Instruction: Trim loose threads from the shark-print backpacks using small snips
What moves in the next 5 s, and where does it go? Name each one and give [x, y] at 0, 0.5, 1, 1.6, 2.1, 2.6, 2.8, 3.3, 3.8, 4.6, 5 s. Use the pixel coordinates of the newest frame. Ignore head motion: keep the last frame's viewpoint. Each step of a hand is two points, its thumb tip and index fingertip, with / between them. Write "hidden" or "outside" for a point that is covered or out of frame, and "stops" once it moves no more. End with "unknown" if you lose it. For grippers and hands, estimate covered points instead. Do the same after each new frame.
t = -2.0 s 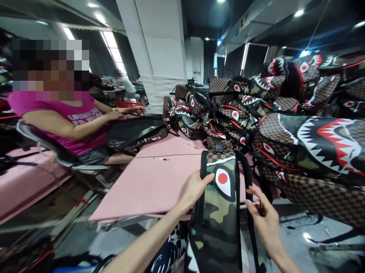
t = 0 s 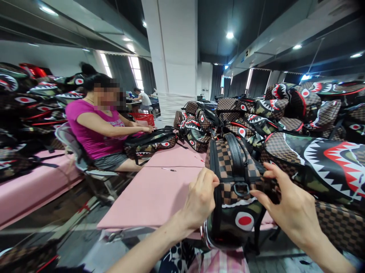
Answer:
shark-print checkered and camo backpack: [235, 190] [232, 194] [233, 193] [233, 193] [234, 194] [233, 192] [236, 192] [242, 193] [245, 194] [244, 196] [244, 205]
small black thread snips: [273, 190] [236, 183] [241, 184] [233, 182] [232, 184] [235, 183] [271, 190] [274, 195] [282, 170] [279, 169] [279, 164]
left hand: [211, 181]/[217, 188] [213, 175]/[213, 185] [226, 186]/[227, 181] [216, 181]/[218, 188] [216, 181]/[218, 190] [199, 180]/[198, 191] [179, 179]/[169, 185] [235, 152]/[234, 160] [245, 156]/[245, 160] [224, 163]/[222, 158] [244, 152]/[245, 156]
right hand: [256, 188]/[260, 170] [239, 184]/[234, 178] [252, 187]/[246, 180] [242, 183]/[240, 182] [238, 183]/[236, 183] [245, 185]/[241, 183] [254, 191]/[252, 176] [267, 187]/[257, 176] [272, 164]/[269, 153] [272, 166]/[272, 168] [270, 164]/[271, 165]

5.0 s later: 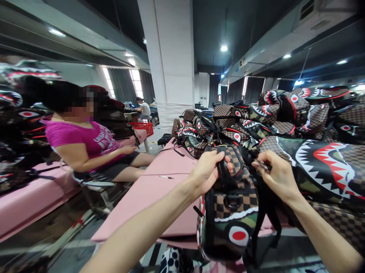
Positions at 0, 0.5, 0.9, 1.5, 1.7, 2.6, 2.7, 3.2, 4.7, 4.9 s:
shark-print checkered and camo backpack: [229, 203] [213, 209] [213, 193] [199, 199] [197, 200] [205, 199] [205, 201] [191, 193] [188, 193] [185, 195]
small black thread snips: [263, 165] [257, 191] [268, 227] [238, 215] [237, 215] [240, 189] [242, 175] [227, 163] [216, 151] [208, 148]
left hand: [230, 155]/[230, 159] [210, 139]/[201, 147] [192, 154]/[187, 150] [167, 178]/[168, 171] [166, 179]/[168, 171] [211, 146]/[199, 154] [212, 145]/[202, 149] [200, 179]/[203, 175] [211, 170]/[193, 161] [207, 179]/[192, 166]
right hand: [256, 166]/[256, 167] [244, 173]/[239, 171] [247, 208]/[246, 195] [229, 200]/[225, 191] [228, 200]/[224, 192] [231, 188]/[230, 173] [232, 177]/[231, 167] [216, 162]/[215, 164] [211, 149]/[212, 151] [208, 149]/[208, 152]

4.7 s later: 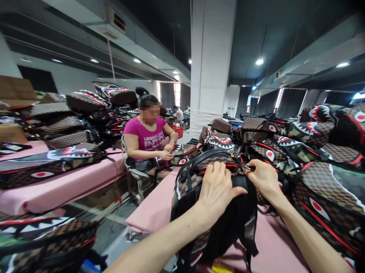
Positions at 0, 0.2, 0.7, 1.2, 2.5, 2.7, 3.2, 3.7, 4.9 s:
shark-print checkered and camo backpack: [216, 209] [213, 211] [210, 224] [206, 221] [208, 223] [211, 222] [210, 227] [213, 222] [235, 229]
small black thread snips: [249, 168] [241, 163] [248, 163] hidden hidden hidden [221, 163] [257, 168] [282, 203]
left hand: [244, 190]/[225, 175] [240, 200]/[224, 180] [230, 195]/[218, 174] [228, 211]/[217, 196] [206, 163]/[200, 174] [201, 175]/[204, 172] [223, 243]/[209, 236] [221, 168]/[208, 180] [206, 199]/[200, 222]
right hand: [244, 165]/[244, 167] [241, 165]/[240, 167] [232, 158]/[233, 170] [207, 172]/[207, 171] [218, 170]/[219, 174] [213, 167]/[214, 172] [217, 173]/[215, 175] [247, 159]/[244, 168] [263, 201]/[256, 192]

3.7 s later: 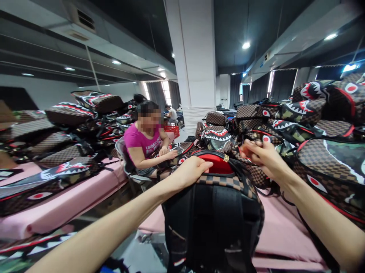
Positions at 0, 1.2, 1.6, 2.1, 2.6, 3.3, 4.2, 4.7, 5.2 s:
shark-print checkered and camo backpack: [212, 216] [234, 219] [239, 216] [234, 217] [241, 233] [234, 245] [233, 246] [233, 250] [232, 245]
small black thread snips: [251, 156] [278, 187] [288, 186] [287, 190] [268, 201] [255, 208] [273, 259] [275, 257] [274, 251]
left hand: [215, 162]/[203, 176] [201, 195]/[199, 219] [229, 209]/[233, 200] [230, 208]/[232, 204] [228, 165]/[235, 166] [216, 196]/[227, 203] [210, 243]/[227, 255] [213, 243]/[226, 254] [246, 249]/[248, 251]
right hand: [239, 148]/[238, 158] [260, 188]/[253, 180] [267, 184]/[261, 178] [266, 188]/[262, 186] unknown

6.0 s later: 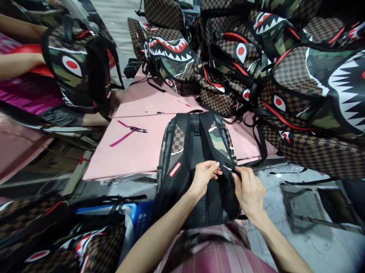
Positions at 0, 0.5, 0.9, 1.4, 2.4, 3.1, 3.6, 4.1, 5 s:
shark-print checkered and camo backpack: [198, 168] [198, 170] [199, 171] [201, 169] [199, 169] [202, 170] [200, 145] [201, 140] [209, 151]
small black thread snips: [231, 170] [229, 170] [238, 169] [236, 164] [225, 168] [227, 137] [231, 113] [229, 111] [245, 131]
left hand: [221, 163]/[220, 167] [221, 164]/[220, 167] [219, 166]/[216, 170] [217, 171]/[214, 167] [215, 167]/[217, 172] [191, 108]/[192, 104] [198, 103]/[199, 108] [214, 97]/[208, 105] [212, 102]/[210, 104]
right hand: [236, 174]/[236, 169] [235, 174]/[234, 169] [242, 168]/[237, 167] [227, 167]/[229, 169] [230, 170]/[227, 166] [218, 139]/[219, 141] [224, 115]/[224, 116] [224, 114]/[222, 119] [238, 130]/[237, 137]

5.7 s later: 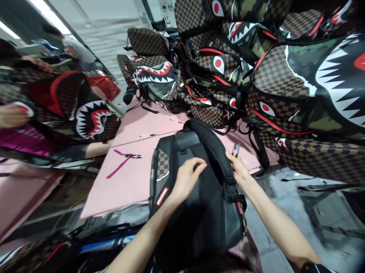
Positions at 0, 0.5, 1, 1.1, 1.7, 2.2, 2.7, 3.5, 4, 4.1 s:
shark-print checkered and camo backpack: [195, 193] [190, 180] [187, 168] [185, 167] [175, 172] [159, 187] [159, 200] [162, 199] [166, 203] [165, 203]
small black thread snips: [236, 152] [238, 158] [195, 118] [168, 117] [163, 122] [144, 163] [145, 173] [134, 229] [165, 175] [158, 169]
left hand: [205, 169]/[203, 166] [147, 141]/[150, 139] [140, 141]/[150, 141] [139, 141]/[150, 142] [134, 151]/[138, 160] [125, 156]/[133, 166] [124, 160]/[132, 172] [124, 165]/[138, 171] [126, 167]/[141, 168] [126, 167]/[140, 169]
right hand: [224, 152]/[225, 157] [226, 161]/[227, 163] [175, 121]/[175, 117] [162, 121]/[161, 117] [156, 126]/[160, 129] [135, 170]/[137, 173] [138, 173]/[137, 177] [133, 223]/[117, 240] [157, 189]/[160, 175] [156, 174]/[159, 166]

